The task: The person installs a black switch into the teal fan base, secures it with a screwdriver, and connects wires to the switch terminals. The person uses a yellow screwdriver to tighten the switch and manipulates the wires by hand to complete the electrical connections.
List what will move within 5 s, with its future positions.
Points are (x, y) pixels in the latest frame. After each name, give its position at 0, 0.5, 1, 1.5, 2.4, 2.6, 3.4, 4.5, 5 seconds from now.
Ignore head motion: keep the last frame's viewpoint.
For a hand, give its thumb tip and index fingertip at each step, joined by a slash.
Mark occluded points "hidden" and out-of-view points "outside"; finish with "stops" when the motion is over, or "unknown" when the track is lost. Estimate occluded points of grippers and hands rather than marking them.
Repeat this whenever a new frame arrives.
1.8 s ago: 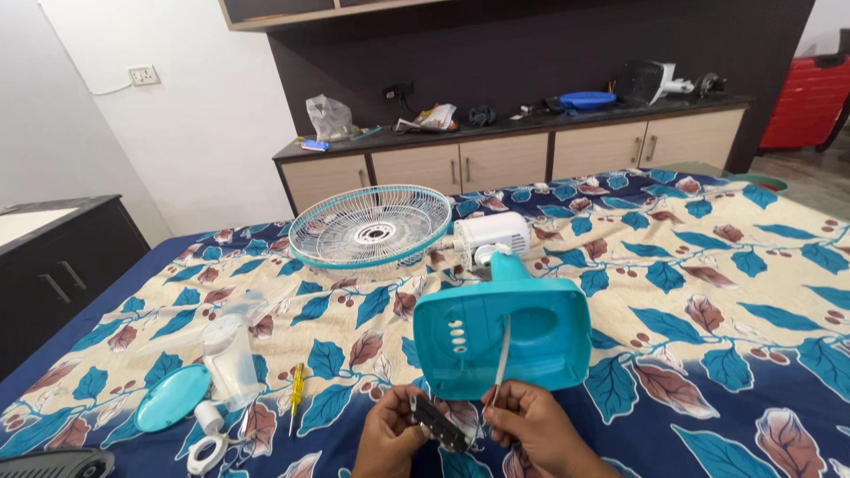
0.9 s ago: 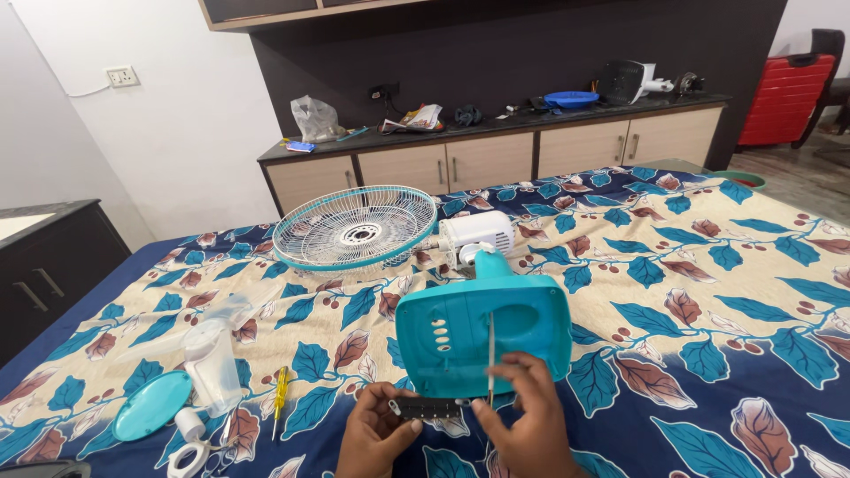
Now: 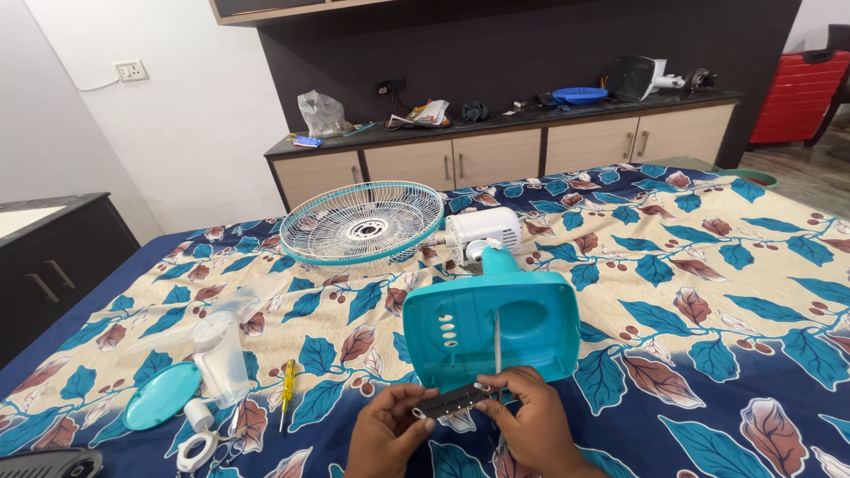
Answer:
black switch with white buttons: (452, 401) (449, 400) (447, 400) (449, 400) (461, 399) (463, 402) (466, 409) (467, 411) (468, 404)
left hand: (430, 423)/(423, 392) (431, 420)/(423, 395) (428, 421)/(419, 389) (427, 414)/(419, 396) (437, 430)/(441, 409) (440, 436)/(443, 415) (451, 442)/(444, 430) (446, 440)/(437, 432) (443, 433)/(449, 404)
right hand: (477, 406)/(480, 380) (477, 400)/(487, 391) (475, 403)/(481, 397) (473, 414)/(462, 389) (473, 403)/(467, 366) (471, 406)/(463, 366) (476, 416)/(466, 381) (476, 419)/(469, 382) (479, 410)/(475, 378)

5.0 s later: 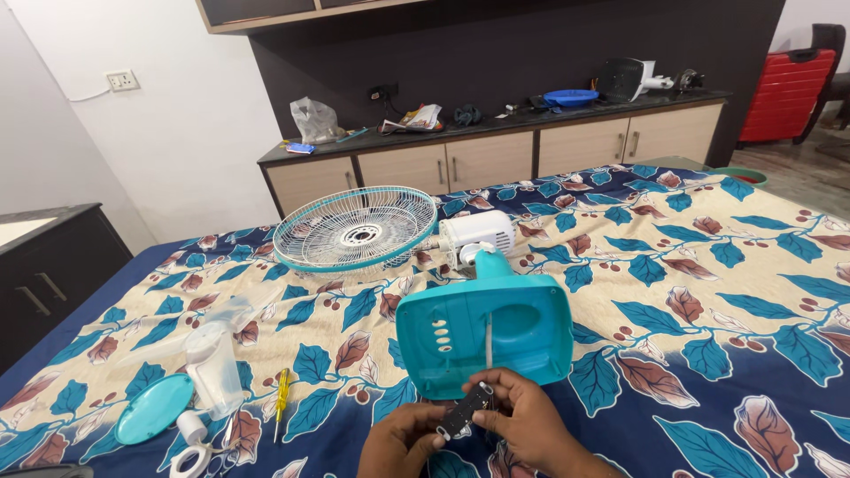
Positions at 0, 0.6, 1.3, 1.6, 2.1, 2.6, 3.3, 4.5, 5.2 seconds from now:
black switch with white buttons: (465, 410) (466, 419) (460, 415) (451, 410) (450, 409) (444, 413) (443, 415) (441, 419) (454, 413)
left hand: (440, 441)/(445, 411) (445, 452)/(446, 438) (447, 449)/(445, 403) (435, 430)/(434, 404) (433, 425)/(432, 395) (426, 419)/(428, 396) (423, 415)/(428, 394) (424, 416)/(425, 395) (441, 434)/(435, 411)
right hand: (476, 417)/(471, 384) (476, 425)/(467, 390) (467, 429)/(472, 400) (486, 425)/(465, 399) (482, 419)/(464, 396) (481, 429)/(462, 408) (476, 430)/(460, 410) (472, 438)/(464, 428) (476, 424)/(470, 400)

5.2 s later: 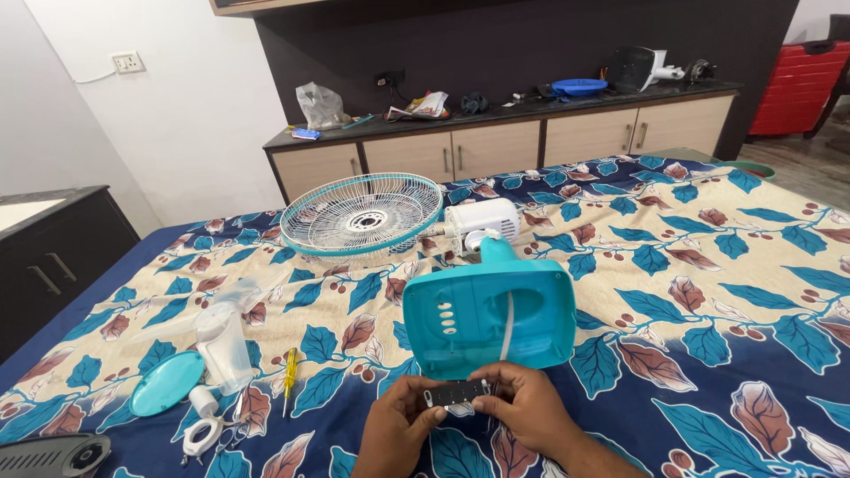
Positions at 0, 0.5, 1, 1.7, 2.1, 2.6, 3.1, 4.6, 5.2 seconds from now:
black switch with white buttons: (456, 393) (460, 399) (453, 418) (450, 415) (453, 416) (452, 387) (462, 394) (452, 401) (456, 399)
left hand: (442, 413)/(437, 391) (450, 424)/(448, 392) (464, 440)/(459, 400) (462, 437)/(455, 410) (459, 432)/(452, 407) (439, 414)/(435, 399) (441, 413)/(446, 405) (421, 398)/(424, 393) (431, 401)/(426, 392)
right hand: (477, 403)/(472, 381) (481, 407)/(477, 366) (468, 421)/(461, 403) (469, 418)/(463, 404) (467, 421)/(461, 400) (482, 384)/(470, 352) (471, 398)/(471, 368) (468, 420)/(475, 390) (483, 411)/(479, 394)

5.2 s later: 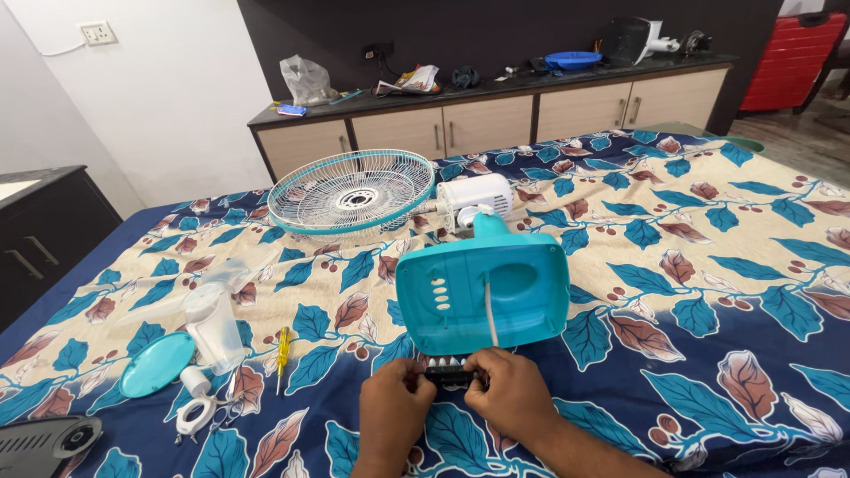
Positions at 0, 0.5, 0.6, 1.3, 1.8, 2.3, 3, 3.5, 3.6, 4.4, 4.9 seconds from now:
black switch with white buttons: (448, 373) (448, 378) (448, 377) (442, 356) (441, 355) (431, 359) (439, 354) stops
left hand: (422, 376)/(417, 367) (416, 375)/(413, 367) (415, 375)/(415, 366) (420, 374)/(415, 351) (411, 363)/(411, 359) (397, 356)/(399, 353) (409, 362)/(410, 349) (418, 369)/(415, 351) stops
right hand: (474, 383)/(470, 367) (479, 377)/(467, 364) (477, 389)/(464, 369) (469, 365)/(468, 339) (466, 373)/(483, 361) (455, 380)/(464, 378) (468, 365)/(469, 342) (475, 357)/(469, 343) stops

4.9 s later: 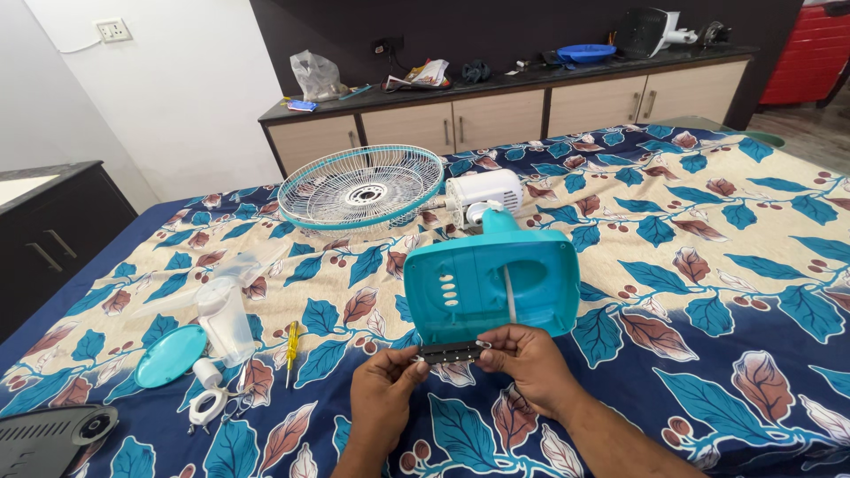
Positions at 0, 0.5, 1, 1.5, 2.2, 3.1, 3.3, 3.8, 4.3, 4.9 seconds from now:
black switch with white buttons: (449, 352) (449, 351) (457, 374) (453, 369) (400, 368) (318, 382) stops
left hand: (424, 363)/(421, 351) (422, 361)/(418, 346) (443, 388)/(432, 343) (439, 377)/(444, 354) (351, 359)/(365, 352) (163, 424)/(157, 414) (183, 426)/(167, 414) (191, 423)/(189, 421) (231, 414)/(232, 410) (211, 410)/(213, 399)
right hand: (483, 353)/(479, 341) (483, 354)/(476, 338) (480, 348)/(470, 360) (466, 380)/(467, 321) (403, 393)/(407, 364) (323, 405)/(329, 373) (331, 404)/(334, 377) (330, 410)/(337, 387) stops

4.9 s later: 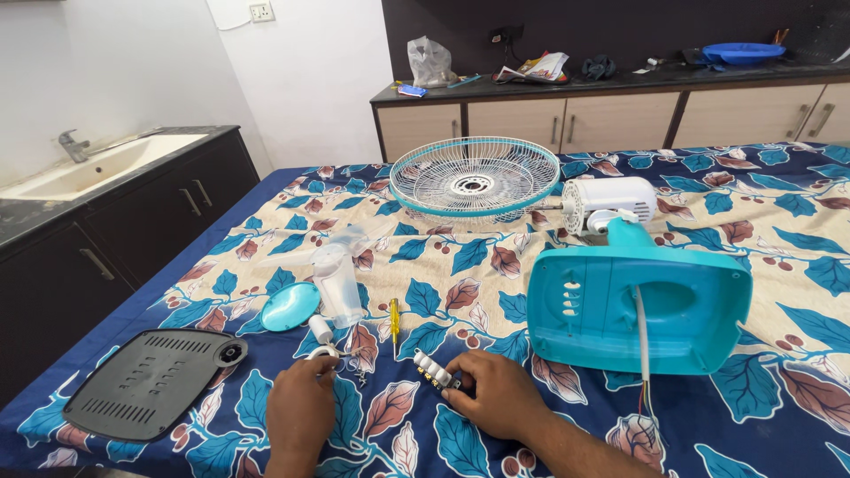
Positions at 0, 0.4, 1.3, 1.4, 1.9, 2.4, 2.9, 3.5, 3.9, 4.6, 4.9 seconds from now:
black switch with white buttons: (436, 372) (435, 371) (438, 367) (438, 367) (437, 365) (439, 366) (438, 367) (438, 369) (459, 355) (556, 352) (559, 346)
small metal screw: hidden hidden hidden hidden hidden hidden hidden hidden (399, 339) (544, 363) hidden
left hand: (334, 371)/(335, 361) (359, 377)/(358, 365) (347, 357)/(354, 341) (349, 356)/(352, 346) (349, 356)/(362, 346) (359, 366)/(372, 362) (362, 364)/(368, 361) (367, 358)/(367, 360) (414, 326)/(418, 334) (540, 357)/(549, 362) (560, 371)/(564, 378)
right hand: (447, 398)/(452, 383) (448, 398)/(453, 382) (451, 387)/(454, 375) (452, 388)/(454, 376) (450, 386)/(454, 376) (451, 387)/(455, 377) (452, 388)/(456, 377) (452, 389)/(455, 378) (464, 390)/(476, 379) (563, 387)/(577, 377) (568, 386)/(584, 366)

